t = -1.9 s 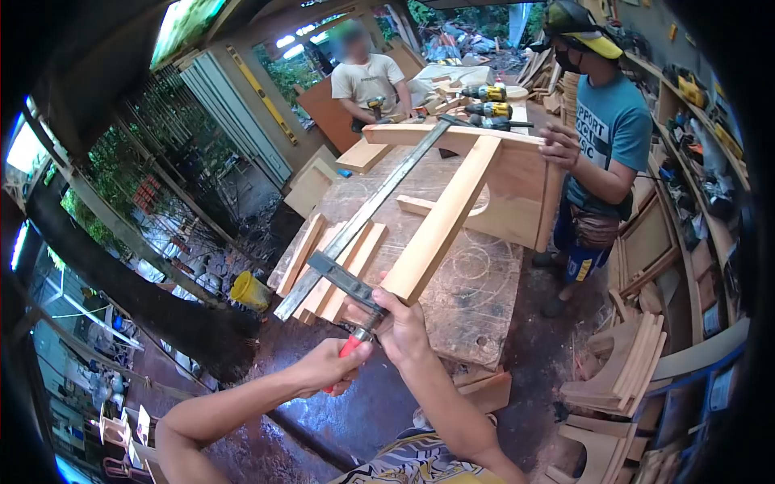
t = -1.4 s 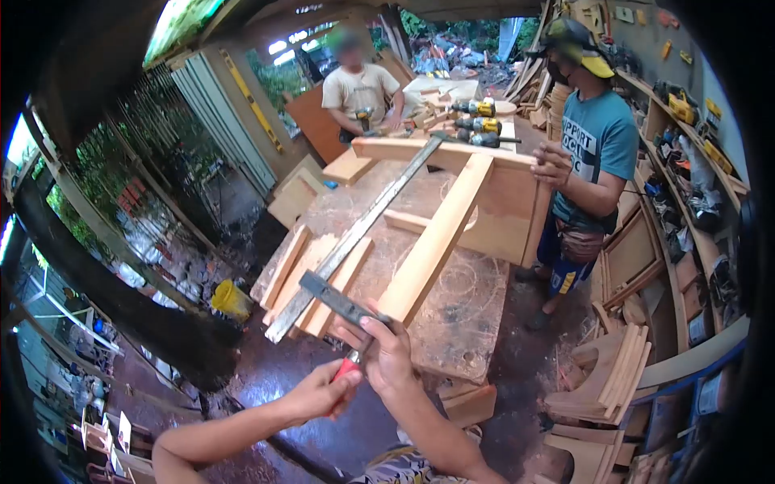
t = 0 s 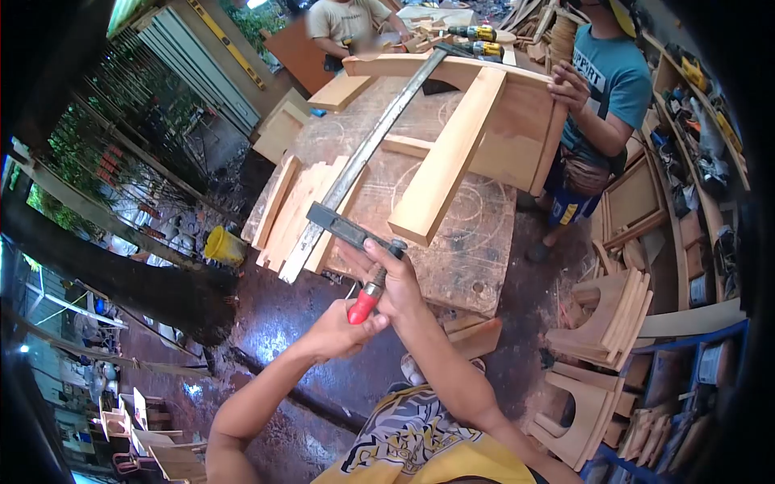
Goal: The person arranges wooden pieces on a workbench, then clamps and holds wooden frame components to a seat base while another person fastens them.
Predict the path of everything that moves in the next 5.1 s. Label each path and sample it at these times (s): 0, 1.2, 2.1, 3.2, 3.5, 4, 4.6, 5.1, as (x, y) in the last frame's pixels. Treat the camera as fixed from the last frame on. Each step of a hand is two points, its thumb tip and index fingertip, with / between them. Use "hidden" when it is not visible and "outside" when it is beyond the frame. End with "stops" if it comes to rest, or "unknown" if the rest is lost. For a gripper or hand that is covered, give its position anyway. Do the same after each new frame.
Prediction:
metal bar clamp with red handle: (357, 163) (374, 154) (274, 268) (298, 190) (314, 163) (323, 165) stops
left hand: (386, 314)/(371, 323) (397, 304)/(387, 304) (328, 361)/(326, 363) (302, 233)/(300, 238) (299, 192)/(299, 194) (271, 167)/(274, 170) (289, 161)/(290, 159) (264, 147)/(268, 145)
right hand: (369, 242)/(356, 227) (369, 244)/(358, 230) (285, 328)/(279, 325) (297, 207)/(297, 212) (299, 168)/(296, 172) (298, 187)/(306, 185) (273, 228)/(288, 213) (281, 218)/(293, 209)

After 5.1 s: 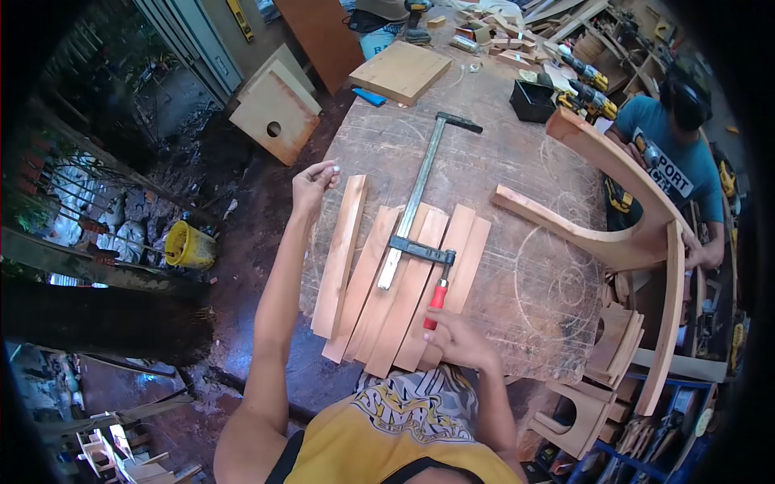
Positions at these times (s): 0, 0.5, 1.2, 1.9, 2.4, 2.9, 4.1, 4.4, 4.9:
wooden chair frame with cross rail: (660, 240) (660, 240) (660, 240) (683, 253) (647, 227) (649, 229) (656, 234) stops
left hand: (332, 164)/(334, 160) (389, 212)/(389, 209) (494, 347)/(492, 350) (643, 121)/(634, 133) (614, 139)/(595, 128) (621, 142)/(604, 131) (643, 164)/(617, 152) stops
right hand: (425, 337)/(428, 312) (535, 290)/(542, 267) (597, 359)/(601, 355) (664, 393)/(665, 390) (668, 389)/(672, 378) (668, 394)/(672, 383) (667, 391)/(671, 378) (672, 387)/(673, 376) (674, 384)/(674, 373)

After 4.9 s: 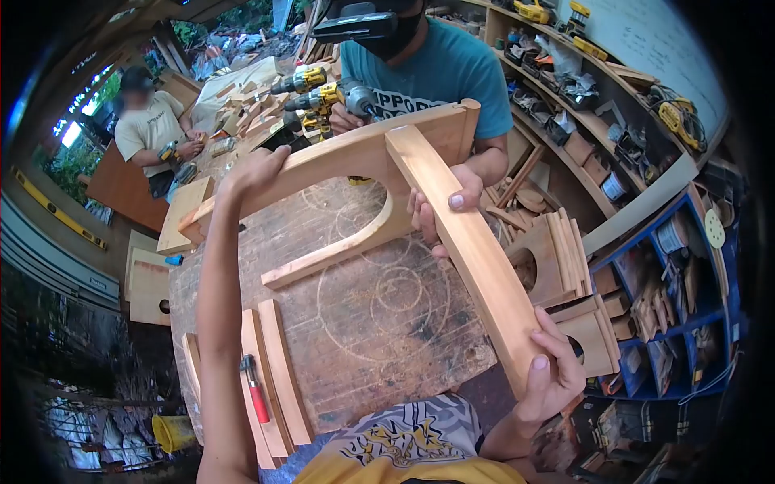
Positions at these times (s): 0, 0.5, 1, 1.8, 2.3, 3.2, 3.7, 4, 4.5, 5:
left hand: (287, 146)/(273, 162) (286, 144)/(273, 160) (279, 144)/(270, 154) (253, 127)/(254, 133) (265, 139)/(270, 144) (259, 133)/(257, 132) (269, 135)/(264, 138) (268, 141)/(261, 143) (259, 134)/(254, 133) (257, 129)/(256, 125)
right hand: (540, 354)/(538, 329) (536, 349)/(537, 326) (545, 337)/(538, 314) (545, 341)/(539, 313) (545, 342)/(539, 314) (541, 350)/(529, 322) (537, 354)/(529, 324) (538, 356)/(528, 327) (535, 358)/(524, 328) (532, 364)/(523, 336)

